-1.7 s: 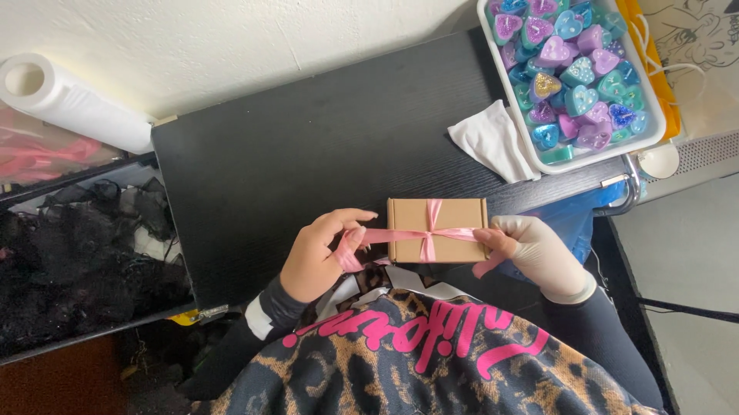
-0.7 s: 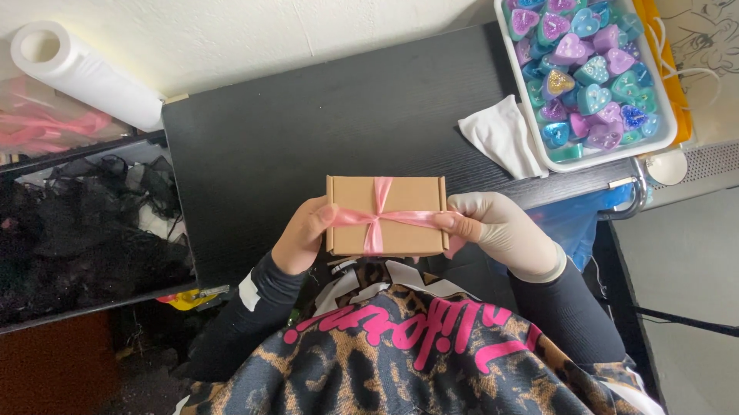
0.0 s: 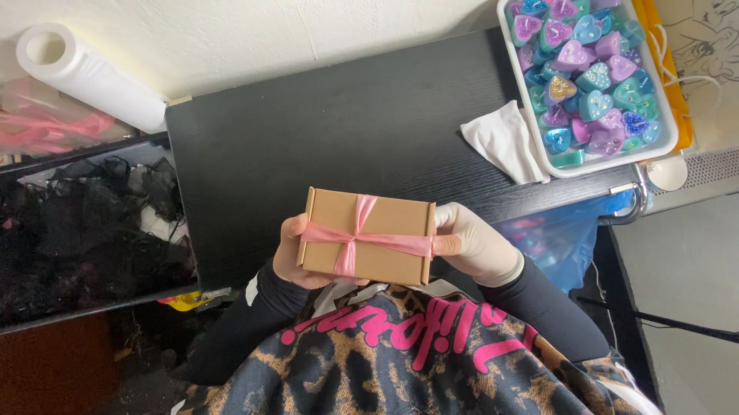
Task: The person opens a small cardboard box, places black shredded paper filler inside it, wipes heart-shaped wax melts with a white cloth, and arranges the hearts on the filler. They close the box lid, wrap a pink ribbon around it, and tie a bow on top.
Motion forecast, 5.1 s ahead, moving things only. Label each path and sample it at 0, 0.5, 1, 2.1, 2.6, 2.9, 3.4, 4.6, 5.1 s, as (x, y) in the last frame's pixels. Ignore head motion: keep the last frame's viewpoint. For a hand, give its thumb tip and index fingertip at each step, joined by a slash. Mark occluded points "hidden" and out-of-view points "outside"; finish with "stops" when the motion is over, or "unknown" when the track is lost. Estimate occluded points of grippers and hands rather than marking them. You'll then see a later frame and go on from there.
small brown cardboard box: (367, 236) (369, 221) (379, 242) (388, 208) (384, 208) (382, 206) (381, 205) (397, 209) (397, 210)
pink satin ribbon: (356, 237) (353, 221) (364, 240) (383, 199) (380, 198) (381, 196) (389, 205) (390, 195) (387, 197)
left hand: (301, 218)/(360, 208) (316, 194)/(348, 187) (340, 209)/(367, 204) (366, 200)/(345, 175) (368, 198)/(335, 166) (416, 253)/(410, 227) (384, 232)/(385, 201) (399, 215)/(387, 181) (393, 209)/(397, 178)
right hand: (430, 245)/(427, 249) (423, 236)/(437, 240) (442, 265)/(407, 251) (427, 211)/(420, 220) (429, 188)/(411, 217) (429, 189)/(418, 217) (425, 192)/(417, 218) (439, 205)/(436, 224) (435, 218)/(415, 223)

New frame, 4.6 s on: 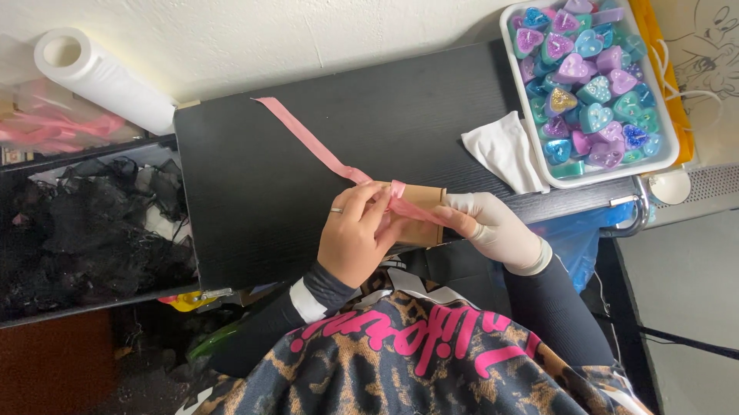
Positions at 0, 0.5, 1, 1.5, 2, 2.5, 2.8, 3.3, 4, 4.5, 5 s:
small brown cardboard box: (401, 214) (400, 215) (406, 225) (410, 215) (404, 214) (401, 218) (395, 228) (394, 232) (393, 230) (399, 227) (398, 223)
pink satin ribbon: (394, 201) (391, 203) (396, 212) (402, 204) (394, 205) (393, 198) (403, 215) (397, 221) (392, 224) (394, 220) (393, 215)
left hand: (402, 220)/(391, 187) (396, 214)/(401, 185) (396, 220)/(400, 175) (401, 214)/(403, 182) (392, 210)/(396, 182) (382, 190)/(403, 171) (408, 230)/(441, 187) (414, 239)/(425, 185) (359, 233)/(342, 242) (363, 229)/(343, 239) (346, 219)/(343, 223)
right hand: (442, 212)/(439, 231) (438, 224)/(418, 228) (438, 206)/(451, 191) (404, 234)/(411, 213) (443, 276)/(449, 264) (491, 239)/(490, 232) (424, 245)/(440, 207) (416, 234)/(429, 204) (419, 224)/(423, 217) (429, 235)/(395, 223) (422, 231)/(404, 224)

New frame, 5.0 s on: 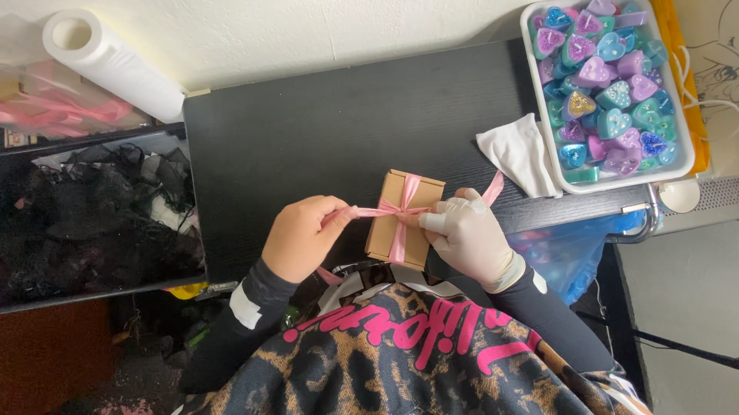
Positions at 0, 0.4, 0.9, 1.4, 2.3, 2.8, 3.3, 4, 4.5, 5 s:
small brown cardboard box: (405, 219) (399, 213) (396, 212) (393, 211) (392, 217) (398, 215) (402, 215) (407, 221) stops
left hand: (353, 213)/(349, 217) (364, 240)/(373, 227) (368, 260)/(370, 239) (357, 253)/(348, 223) (372, 219)/(383, 209) (402, 215)/(403, 199) (401, 219)/(397, 205) (399, 220)/(404, 201) (408, 216)/(402, 152) (395, 216)/(405, 207)
right hand: (429, 228)/(411, 220) (419, 226)/(396, 213) (416, 224)/(398, 215) (413, 220)/(405, 214) (416, 226)/(406, 219) (418, 222)/(410, 219) (421, 220)/(412, 214) (450, 205)/(440, 185) (388, 235)/(414, 212) (429, 233)/(451, 223)

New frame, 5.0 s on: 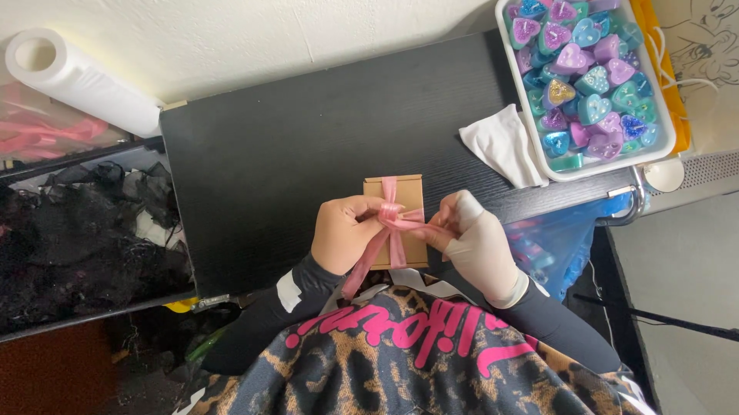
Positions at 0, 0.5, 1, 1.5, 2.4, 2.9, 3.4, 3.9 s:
small brown cardboard box: (395, 222) (402, 232) (399, 239) (394, 228) (393, 229) (389, 226) (362, 227) (287, 165)
pink satin ribbon: (391, 218) (402, 226) (404, 225) (392, 223) (387, 226) (384, 224) (365, 230) (296, 164)
left hand: (384, 218)/(394, 208) (399, 229)/(408, 223) (403, 228)/(401, 201) (381, 231)/(371, 178) (340, 235)/(331, 215) (339, 235)/(332, 222) (348, 266)/(352, 255) (262, 279)/(268, 264)
right hand: (419, 233)/(440, 221) (407, 219)/(427, 203) (410, 242)/(402, 199) (429, 213)/(429, 217) (428, 217)/(431, 202) (445, 201)/(443, 204) (375, 270)/(365, 189) (316, 184)/(272, 154)

